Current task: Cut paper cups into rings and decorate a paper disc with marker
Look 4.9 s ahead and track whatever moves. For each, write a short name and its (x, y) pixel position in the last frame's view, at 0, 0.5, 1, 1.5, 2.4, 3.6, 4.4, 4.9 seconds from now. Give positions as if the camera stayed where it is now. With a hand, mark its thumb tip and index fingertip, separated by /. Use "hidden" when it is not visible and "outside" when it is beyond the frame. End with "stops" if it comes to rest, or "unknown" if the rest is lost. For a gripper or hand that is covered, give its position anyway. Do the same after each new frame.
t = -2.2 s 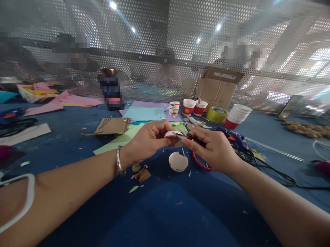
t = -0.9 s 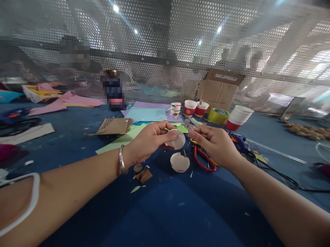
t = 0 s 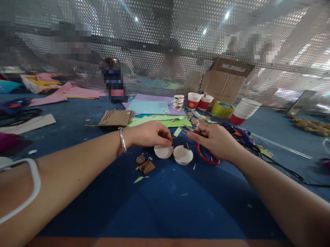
shallow white paper cup base: (183, 155) (183, 155) (181, 136) (187, 133) (170, 119) (174, 119) (175, 132) (179, 141)
left hand: (171, 144)/(171, 146) (179, 148)/(172, 149) (177, 127)/(174, 130) (184, 134)/(183, 120) (172, 123)/(165, 122) (178, 125)/(175, 113) (182, 127)/(176, 124) (188, 137)/(184, 130)
right hand: (186, 134)/(204, 141) (186, 140)/(202, 145) (186, 131)/(199, 139) (190, 128)/(197, 133) (188, 127)/(200, 139) (189, 131)/(206, 142) (194, 123)/(199, 134) (187, 135)/(187, 137)

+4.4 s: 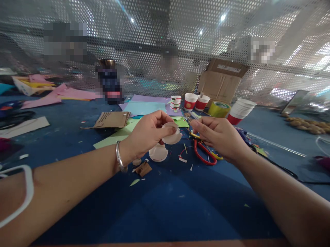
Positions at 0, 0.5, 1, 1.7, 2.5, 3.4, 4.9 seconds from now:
shallow white paper cup base: (171, 134) (176, 142) (176, 146) (172, 131) (173, 131) (174, 134) (180, 137)
left hand: (179, 128)/(173, 125) (185, 139)/(180, 131) (187, 143)/(182, 142) (178, 125)/(172, 125) (180, 127)/(174, 126) (182, 127)/(175, 127) (183, 132)/(179, 135)
right hand: (190, 124)/(196, 135) (184, 136)/(184, 138) (183, 138)/(186, 141) (186, 131)/(192, 136) (186, 133)/(195, 140) (188, 134)/(202, 141) (185, 130)/(188, 137)

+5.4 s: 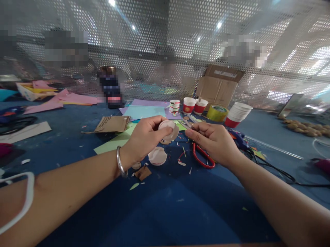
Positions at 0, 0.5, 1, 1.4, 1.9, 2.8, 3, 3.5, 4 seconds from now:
shallow white paper cup base: (168, 132) (170, 131) (172, 132) (173, 133) (172, 133) (174, 135) (173, 135) (173, 135) (171, 133)
left hand: (174, 127)/(173, 130) (179, 129)/(178, 129) (180, 132)/(180, 129) (182, 134)/(182, 130) (181, 133)/(180, 129) (181, 132)/(178, 131) (181, 131)/(177, 130) (183, 130)/(177, 131) (178, 127)/(175, 129)
right hand: (186, 131)/(189, 138) (184, 135)/(191, 142) (184, 138)/(187, 139) (184, 140)/(188, 140) (184, 139)/(187, 139) (186, 137)/(192, 141) stops

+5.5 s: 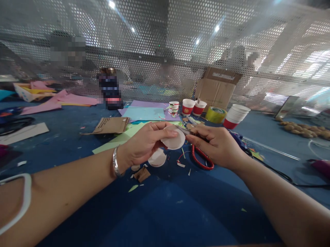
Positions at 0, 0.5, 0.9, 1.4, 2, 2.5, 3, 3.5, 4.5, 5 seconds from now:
left hand: (184, 133)/(177, 136) (179, 136)/(178, 136) (182, 134)/(178, 136) (183, 136)/(178, 139) (184, 138)/(175, 142) (179, 129)/(173, 134) (177, 129)/(174, 133) (179, 130)/(177, 132) (180, 133)/(174, 137) (178, 137)/(175, 137)
right hand: (187, 137)/(194, 145) (184, 142)/(192, 145) (185, 140)/(193, 145) (185, 133)/(191, 139) (183, 135)/(187, 140) (184, 136)/(190, 141) (184, 137)/(192, 143) (183, 138)/(192, 144) (186, 138)/(198, 146) (185, 135)/(197, 146)

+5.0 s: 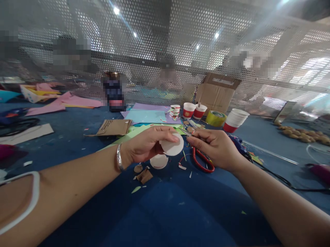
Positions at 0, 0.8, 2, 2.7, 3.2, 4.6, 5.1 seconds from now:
shallow white paper cup base: (173, 145) (176, 154) (174, 151) (181, 174) (175, 168) stops
red-handled scissors: (198, 148) (197, 150) (199, 151) (190, 153) (186, 154) hidden (188, 152)
left hand: (180, 139)/(177, 139) (189, 146)/(184, 150) (184, 143)/(179, 158) (182, 172)/(179, 177) (164, 147)/(168, 146) (177, 148)/(181, 146) (178, 144)/(183, 143)
right hand: (187, 138)/(198, 149) (186, 137)/(189, 144) (188, 141)/(192, 146) (183, 155)/(190, 156) (183, 155)/(188, 159) (176, 151)/(170, 158) (180, 146)/(168, 149)

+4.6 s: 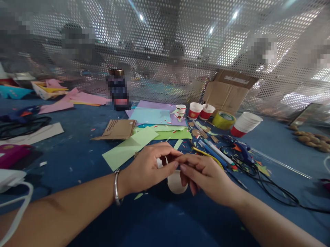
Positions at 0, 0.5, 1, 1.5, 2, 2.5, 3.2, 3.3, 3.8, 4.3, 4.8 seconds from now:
pale green paper sheet: (130, 148) (130, 148) (130, 148) (130, 148) (130, 142) (134, 144) (146, 129) (144, 123) (164, 140) (164, 146) (140, 118)
left hand: (180, 162)/(184, 159) (182, 160)/(187, 158) (184, 159)/(179, 163) (179, 152)/(175, 164) (153, 140)/(154, 126) (151, 141)/(149, 123) (144, 113)/(138, 98) (139, 109)/(127, 96) (157, 126)/(145, 116) (170, 138)/(171, 134) (142, 116)/(144, 124)
right hand: (179, 165)/(173, 170) (184, 162)/(171, 161) (179, 168)/(172, 175) (177, 169)/(174, 180) (186, 159)/(178, 158) (191, 155)/(185, 153) (193, 151)/(188, 149) (194, 149)/(189, 148) (176, 166)/(177, 165) (186, 156)/(191, 165) (204, 147)/(206, 152)

